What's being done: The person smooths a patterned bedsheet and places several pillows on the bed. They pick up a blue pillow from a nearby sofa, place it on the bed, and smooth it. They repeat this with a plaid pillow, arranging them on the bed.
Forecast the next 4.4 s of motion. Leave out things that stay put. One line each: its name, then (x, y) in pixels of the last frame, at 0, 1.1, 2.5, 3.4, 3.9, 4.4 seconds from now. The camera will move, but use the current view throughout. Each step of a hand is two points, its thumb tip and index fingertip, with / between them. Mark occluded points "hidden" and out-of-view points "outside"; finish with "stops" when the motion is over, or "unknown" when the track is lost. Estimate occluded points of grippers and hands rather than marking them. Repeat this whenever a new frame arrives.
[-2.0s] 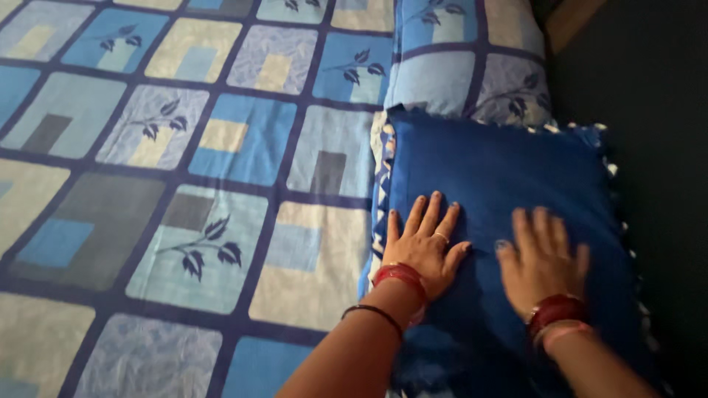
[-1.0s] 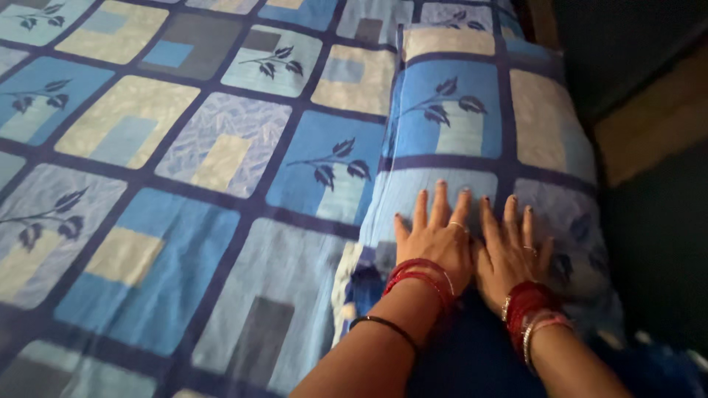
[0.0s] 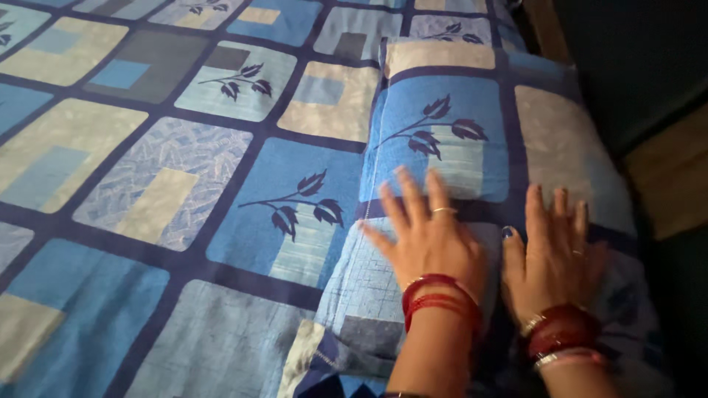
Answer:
left hand: (459, 221)/(427, 163) (452, 186)/(430, 135) (450, 219)/(443, 174) (472, 250)/(482, 180) (473, 239)/(477, 189) (481, 222)/(460, 177)
right hand: (508, 236)/(539, 188) (457, 216)/(465, 168) (472, 233)/(491, 187) (471, 243)/(489, 191) (495, 231)/(503, 188) (496, 221)/(509, 186)

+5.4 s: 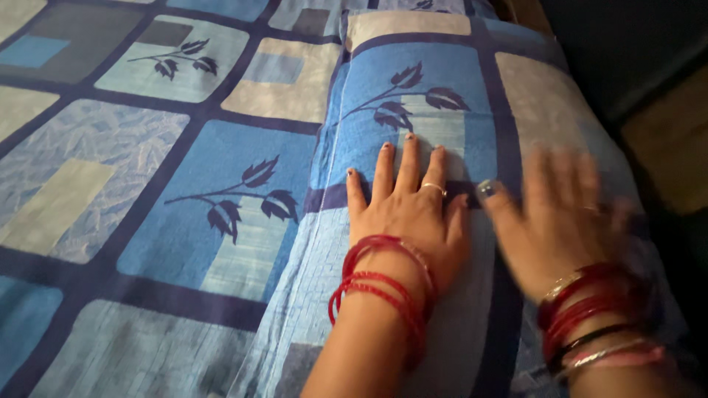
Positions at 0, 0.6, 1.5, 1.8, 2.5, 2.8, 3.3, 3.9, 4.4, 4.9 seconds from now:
left hand: (461, 202)/(438, 141) (454, 181)/(459, 121) (513, 98)/(463, 63) (464, 123)/(407, 84) (472, 239)/(422, 197) (481, 268)/(422, 200) (496, 273)/(437, 203) (475, 253)/(415, 187) (446, 248)/(396, 192) (456, 240)/(417, 182)
right hand: (492, 188)/(541, 142) (457, 180)/(455, 137) (503, 128)/(532, 81) (486, 136)/(547, 106) (479, 247)/(505, 209) (497, 273)/(530, 223) (475, 284)/(512, 217) (482, 264)/(529, 212) (527, 269)/(580, 224) (574, 266)/(632, 230)

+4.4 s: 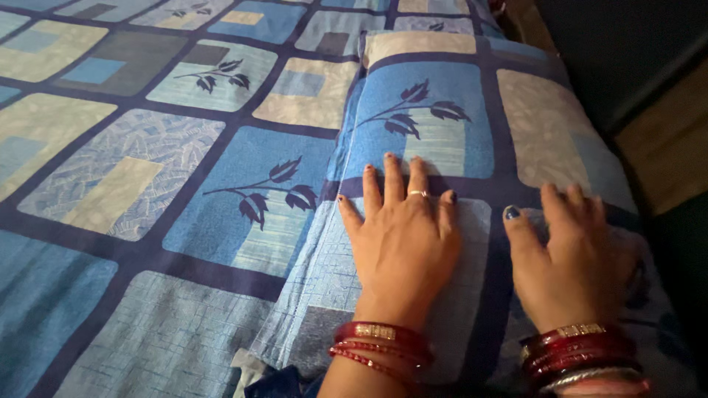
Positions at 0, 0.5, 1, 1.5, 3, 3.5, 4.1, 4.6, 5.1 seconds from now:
left hand: (449, 191)/(411, 155) (456, 186)/(427, 149) (467, 205)/(451, 162) (479, 213)/(466, 164) (476, 183)/(449, 151) (483, 118)/(459, 91) (468, 121)/(426, 88) (470, 200)/(416, 161) (524, 306)/(443, 229)
right hand: (513, 216)/(554, 182) (550, 215)/(596, 188) (515, 217)/(546, 178) (511, 222)/(516, 178) (462, 203)/(459, 168) (498, 150)/(502, 113) (495, 141)/(534, 114) (475, 219)/(499, 179) (511, 283)/(516, 243)

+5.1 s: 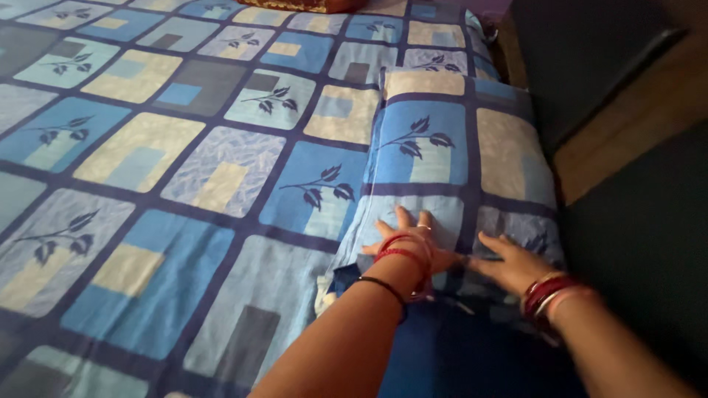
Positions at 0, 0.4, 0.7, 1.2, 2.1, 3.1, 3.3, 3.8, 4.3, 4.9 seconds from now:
left hand: (469, 263)/(424, 214) (467, 303)/(441, 281) (469, 340)/(450, 286) outside outside outside/(399, 358) outside/(384, 354) outside/(384, 395) outside outside
right hand: (473, 261)/(483, 235) (479, 316)/(479, 296) (484, 347)/(498, 305) outside outside outside/(502, 374) outside outside outside outside

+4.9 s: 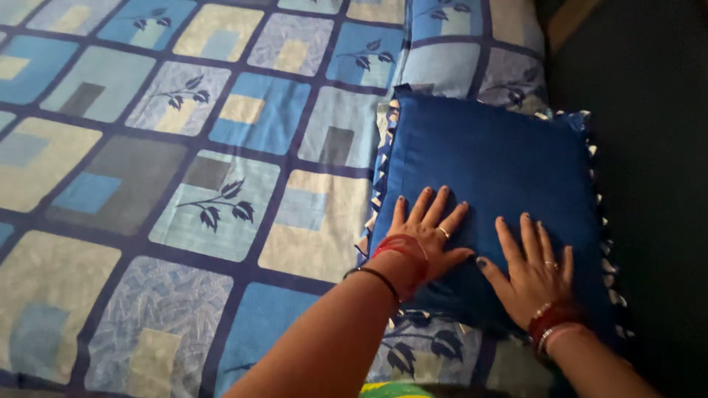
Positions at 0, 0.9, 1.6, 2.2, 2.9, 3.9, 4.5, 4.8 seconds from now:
left hand: (472, 253)/(466, 203) (451, 296)/(451, 223) (432, 292)/(479, 256) (445, 296)/(457, 274) (480, 288)/(473, 229) (434, 362)/(463, 313) (438, 377)/(437, 363) (457, 330)/(481, 296)
right hand: (481, 262)/(503, 221) (466, 302)/(495, 239) (487, 328)/(486, 248) (504, 286)/(499, 275) (498, 283)/(536, 237) (492, 352)/(474, 326) (491, 355)/(482, 349) (481, 324)/(486, 269)

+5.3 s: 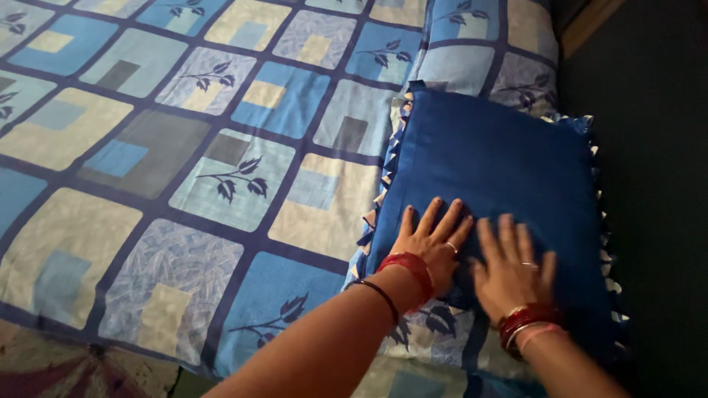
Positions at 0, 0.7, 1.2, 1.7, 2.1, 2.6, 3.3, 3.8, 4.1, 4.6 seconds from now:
left hand: (458, 266)/(469, 217) (472, 241)/(474, 200) (474, 239)/(481, 203) (486, 250)/(496, 229) (496, 243)/(471, 245) (435, 213)/(413, 226) (240, 255)/(215, 187) (173, 225)/(139, 156) (165, 216)/(108, 157) (119, 214)/(77, 169)
right hand: (476, 264)/(487, 221) (488, 233)/(514, 206) (489, 230)/(513, 201) (484, 223)/(513, 197) (488, 228)/(512, 196) (420, 230)/(427, 182) (283, 210)/(274, 156) (206, 185)/(191, 136) (180, 174)/(156, 121) (161, 179)/(132, 131)

